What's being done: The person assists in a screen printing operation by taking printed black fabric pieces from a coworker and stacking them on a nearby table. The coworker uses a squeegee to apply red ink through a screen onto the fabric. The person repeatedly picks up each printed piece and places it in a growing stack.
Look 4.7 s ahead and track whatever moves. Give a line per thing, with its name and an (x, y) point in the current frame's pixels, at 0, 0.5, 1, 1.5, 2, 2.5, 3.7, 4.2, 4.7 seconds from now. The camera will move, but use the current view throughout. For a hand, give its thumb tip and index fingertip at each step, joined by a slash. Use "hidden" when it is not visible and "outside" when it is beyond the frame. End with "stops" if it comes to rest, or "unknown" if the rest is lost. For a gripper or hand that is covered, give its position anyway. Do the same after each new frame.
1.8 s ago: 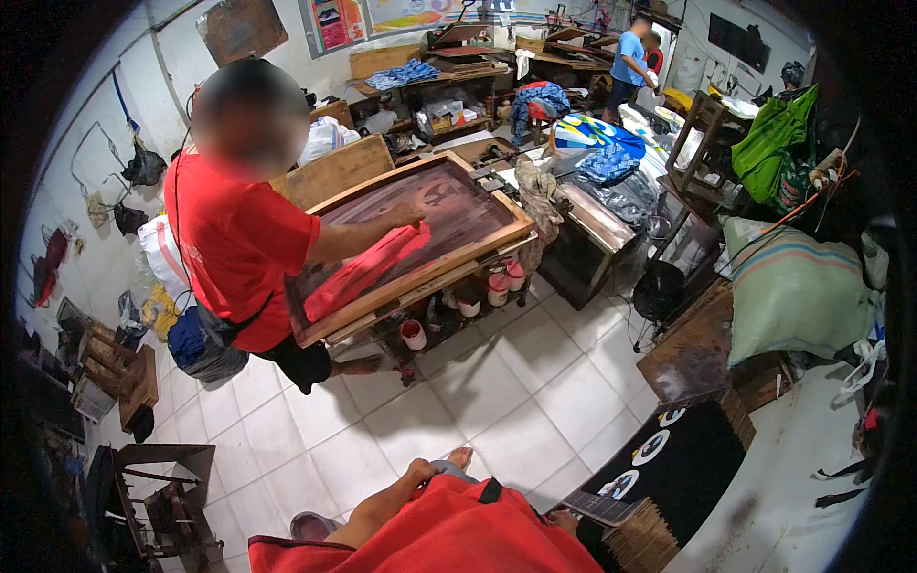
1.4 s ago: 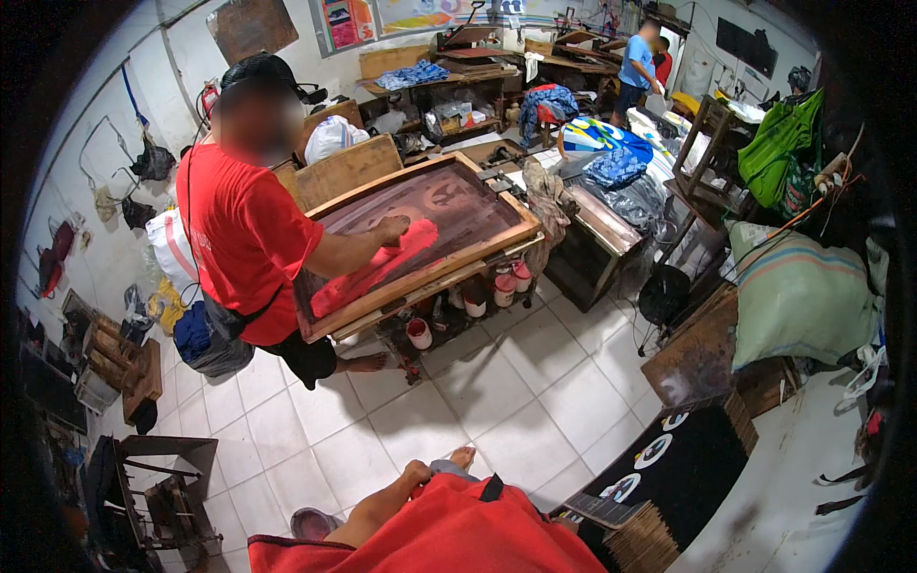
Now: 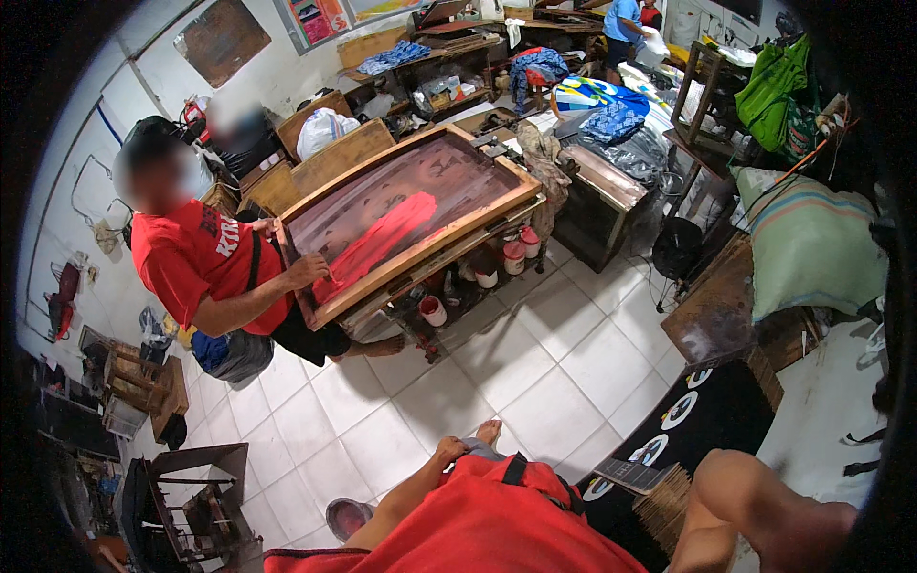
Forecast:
board with black cat-print fabric: hidden hidden hidden hidden hidden (414, 274) (464, 291) (566, 338) (597, 380)
left hand: (468, 451)/(466, 453) (451, 460)/(449, 464) (451, 454)/(447, 459) (428, 401)/(424, 408) (434, 370)/(434, 375) (355, 361)/(360, 362) (312, 308)/(305, 302) (499, 185)/(484, 155) (634, 201)/(597, 183)

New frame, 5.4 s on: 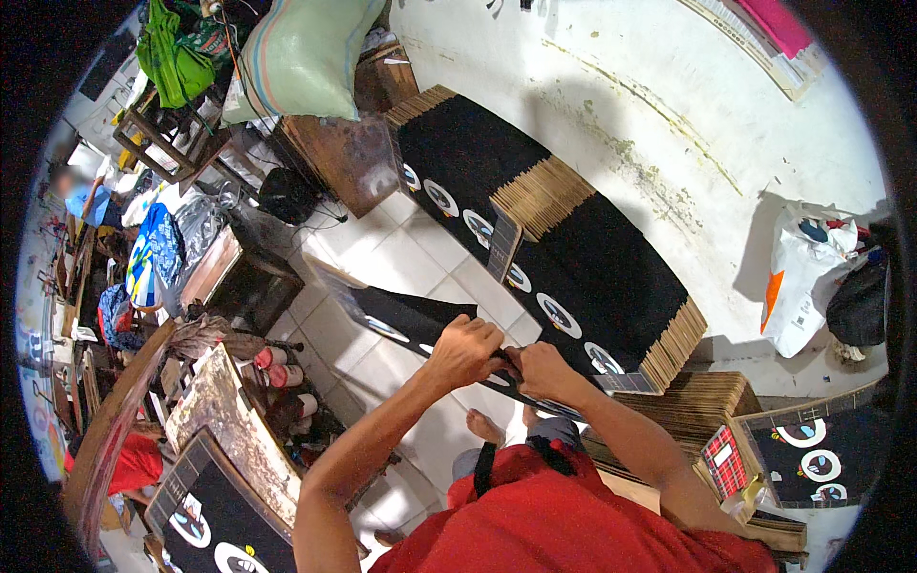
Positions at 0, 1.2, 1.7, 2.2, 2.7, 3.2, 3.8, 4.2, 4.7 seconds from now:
board with black cat-print fabric: (447, 344) (551, 311) (553, 308) (552, 308) (553, 308) (555, 306) (553, 312) (536, 306) hidden
left hand: (498, 360)/(494, 344) (474, 461)/(464, 461) (479, 477)/(470, 481) (474, 474)/(464, 477) (477, 475)/(468, 477) (480, 470)/(473, 472) (471, 477)/(472, 482) (441, 453)/(446, 458) (482, 438)/(491, 443)
right hand: (518, 376)/(513, 356) (582, 325)/(585, 319) (585, 323)/(588, 316) (588, 324)/(591, 312) (590, 316)/(593, 309) (591, 324)/(596, 313) (585, 350)/(590, 342) (532, 345)/(533, 337) (497, 300)/(502, 299)

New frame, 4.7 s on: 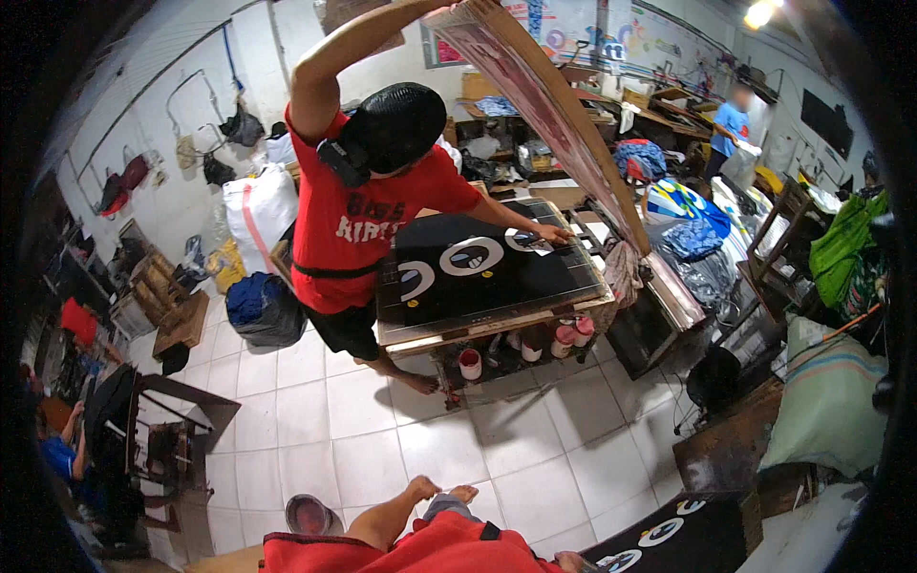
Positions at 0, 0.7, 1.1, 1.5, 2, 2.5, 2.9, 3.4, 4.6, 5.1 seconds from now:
left hand: (442, 492)/(433, 496) (451, 519)/(444, 522) (440, 529)/(431, 532) (451, 519)/(442, 522) (446, 518)/(442, 517) (457, 474)/(452, 478) (466, 449)/(461, 453) (456, 476)/(452, 475) (435, 491)/(438, 485) (456, 484)/(451, 486)
right hand: (555, 556)/(554, 561) (541, 494)/(544, 497) (550, 510)/(552, 512) (566, 547)/(568, 548) (570, 551)/(569, 557) (557, 535)/(556, 535) (538, 540)/(539, 538) (539, 555)/(531, 560) (523, 563)/(520, 564) (542, 558)/(535, 561)

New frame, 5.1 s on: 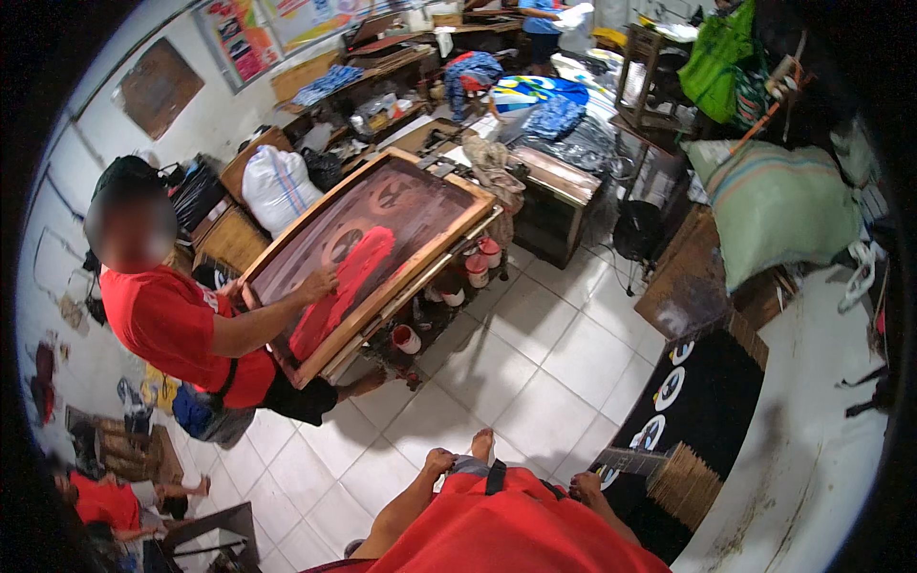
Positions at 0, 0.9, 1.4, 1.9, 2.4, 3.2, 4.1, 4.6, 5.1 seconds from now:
left hand: (458, 456)/(454, 460) (453, 457)/(451, 462) (450, 469)/(448, 473) (453, 467)/(451, 470) (455, 470)/(450, 474) (448, 466)/(446, 471) (416, 410)/(413, 415) (415, 413)/(414, 417) (315, 376)/(314, 381)
right hand: (576, 474)/(572, 480) (577, 468)/(572, 472) (574, 465)/(569, 468) (573, 465)/(570, 469) (573, 467)/(572, 468) (570, 465)/(566, 470) (534, 421)/(534, 423) (547, 478)/(550, 478) (510, 400)/(511, 400)

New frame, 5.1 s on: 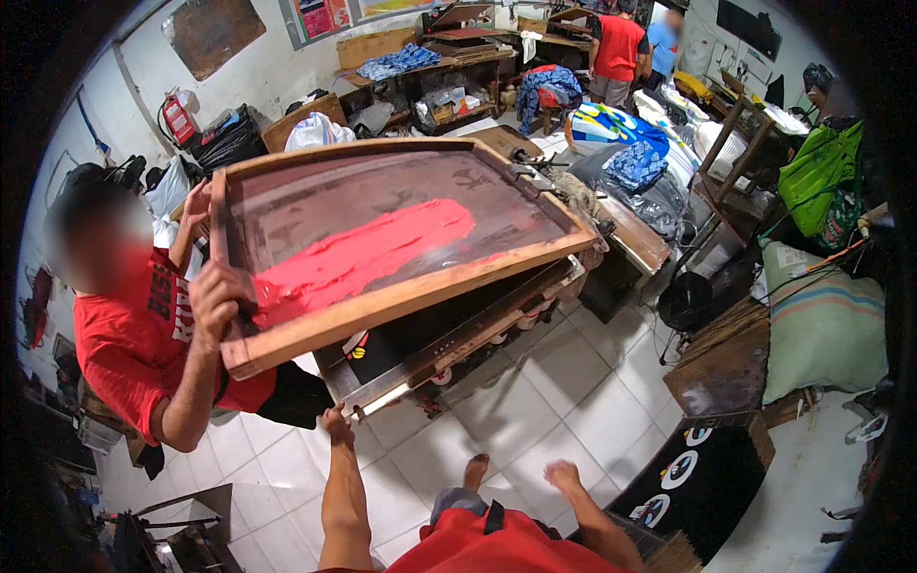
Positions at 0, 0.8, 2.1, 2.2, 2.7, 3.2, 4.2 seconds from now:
board with black cat-print fabric: (423, 337) (431, 292) (633, 479) (617, 510) (635, 524) (632, 490) (674, 482)
left hand: (340, 406)/(338, 411) (319, 421)/(321, 421) (741, 459)/(712, 387) (723, 528)/(718, 465) outside/(675, 547) (650, 482)/(673, 463) (526, 489)/(521, 489)
right hand: (546, 472)/(546, 471) (490, 369)/(491, 360) (525, 572)/(532, 558) outside outside (637, 523)/(643, 520) (687, 498)/(690, 499)

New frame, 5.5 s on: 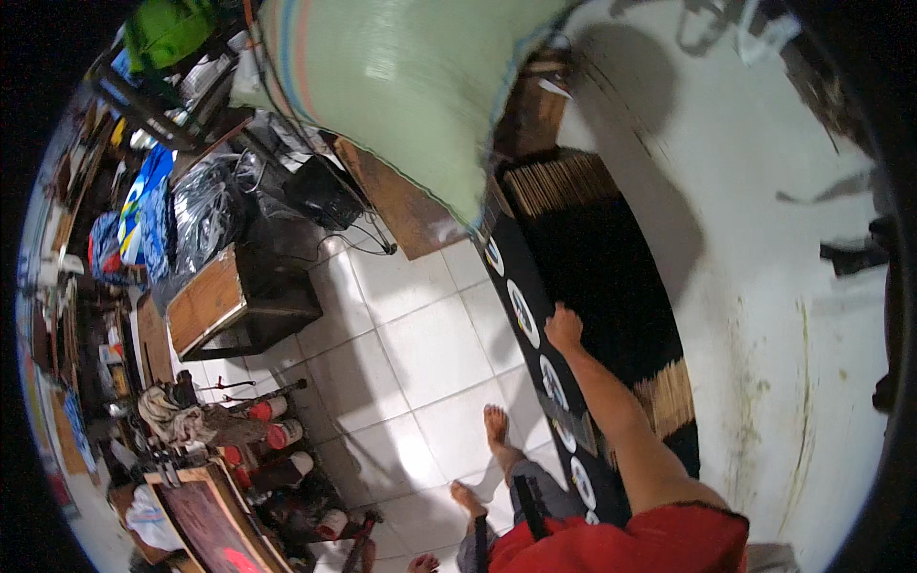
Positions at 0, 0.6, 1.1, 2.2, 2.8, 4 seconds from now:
left hand: (429, 556)/(428, 555) (402, 539)/(403, 539) (395, 547)/(398, 547) (459, 568)/(459, 567) outside/(496, 569) outside
right hand: (550, 319)/(559, 308) (563, 490)/(570, 477) (567, 489)/(573, 481) (576, 490)/(579, 489) (589, 493)/(594, 489) (568, 499)/(566, 492)

